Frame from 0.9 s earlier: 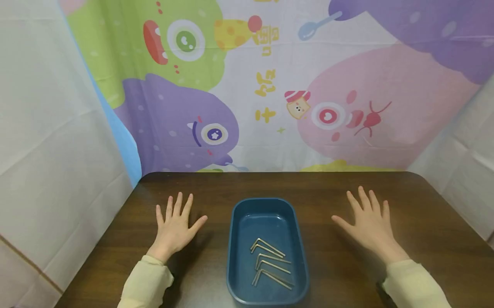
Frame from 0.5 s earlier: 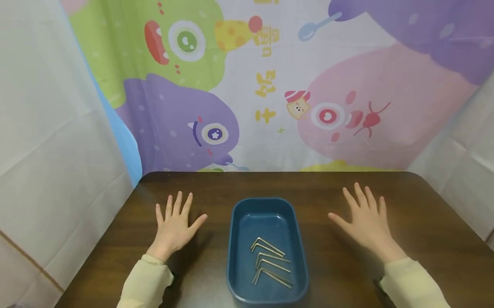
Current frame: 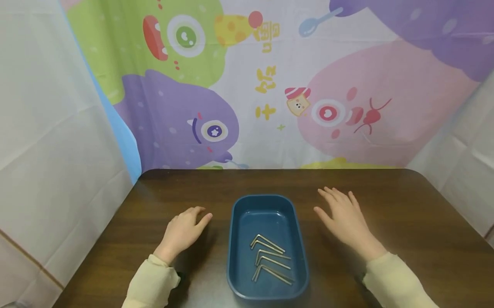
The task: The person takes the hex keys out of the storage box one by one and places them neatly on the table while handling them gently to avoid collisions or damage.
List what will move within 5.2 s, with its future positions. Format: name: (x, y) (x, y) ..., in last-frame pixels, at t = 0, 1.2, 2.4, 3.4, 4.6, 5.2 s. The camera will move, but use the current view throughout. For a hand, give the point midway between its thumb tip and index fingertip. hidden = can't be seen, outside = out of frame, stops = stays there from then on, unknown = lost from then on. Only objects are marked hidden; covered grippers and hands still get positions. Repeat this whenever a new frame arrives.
L-shaped metal hex key: (268, 241) (268, 241) (271, 239) (270, 234) (268, 226) (269, 223)
left hand: (209, 208) (232, 233) (236, 231) stops
right hand: (310, 197) (268, 228) (275, 233) (273, 231) (267, 222) (268, 220)

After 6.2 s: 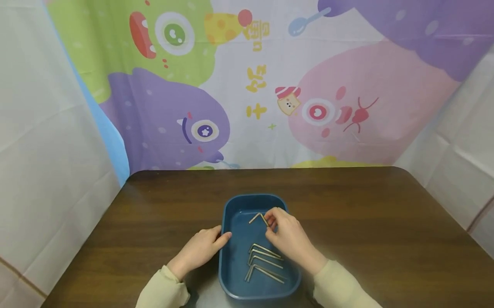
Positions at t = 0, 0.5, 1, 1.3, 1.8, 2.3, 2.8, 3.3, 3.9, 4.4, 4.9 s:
L-shaped metal hex key: (266, 222) (267, 223) (269, 221) (272, 219) (280, 208) (287, 203) (291, 205) (298, 204) (302, 205) (304, 207) (306, 208)
right hand: (264, 221) (266, 222) (268, 222) (270, 219) (277, 209) (284, 203) (286, 201) (292, 200) (296, 200) (297, 200) (300, 201)

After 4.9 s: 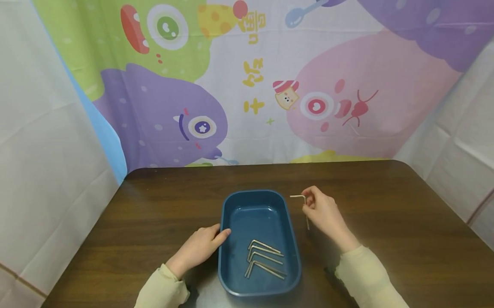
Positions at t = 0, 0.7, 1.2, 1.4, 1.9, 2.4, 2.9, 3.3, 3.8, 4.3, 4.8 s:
L-shaped metal hex key: (306, 204) (307, 209) (308, 212) (308, 213) (308, 216) (307, 219) stops
right hand: (299, 197) (300, 202) (301, 206) (301, 207) (302, 210) (301, 213) stops

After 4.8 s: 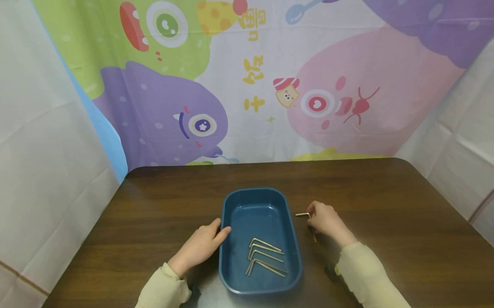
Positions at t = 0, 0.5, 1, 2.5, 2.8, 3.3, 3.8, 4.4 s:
right hand: (304, 215) (304, 215) (305, 215) (295, 204) (289, 204) (278, 210) (267, 221) (258, 228)

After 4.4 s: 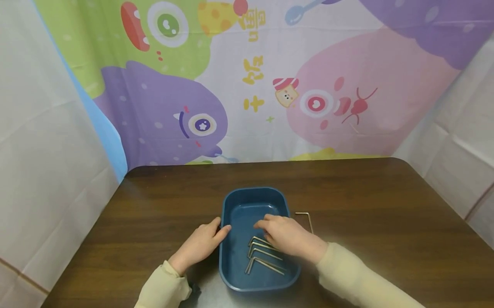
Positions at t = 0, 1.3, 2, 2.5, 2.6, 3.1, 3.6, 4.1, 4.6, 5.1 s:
L-shaped metal hex key: (262, 241) (262, 243) (262, 243) (263, 241) (263, 241) (263, 241) (263, 237) (262, 235) (263, 233) (265, 226)

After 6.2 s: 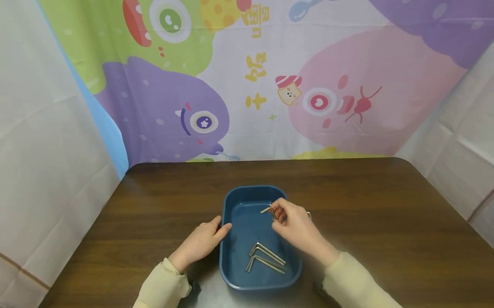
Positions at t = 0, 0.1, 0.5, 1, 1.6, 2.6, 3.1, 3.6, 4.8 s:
L-shaped metal hex key: (273, 213) (275, 210) (284, 205) (291, 201) (298, 199) (309, 201) (312, 204) (315, 207) (322, 215)
right hand: (269, 214) (272, 212) (279, 205) (287, 201) (294, 199) (304, 199) (307, 199) (309, 203) (315, 209)

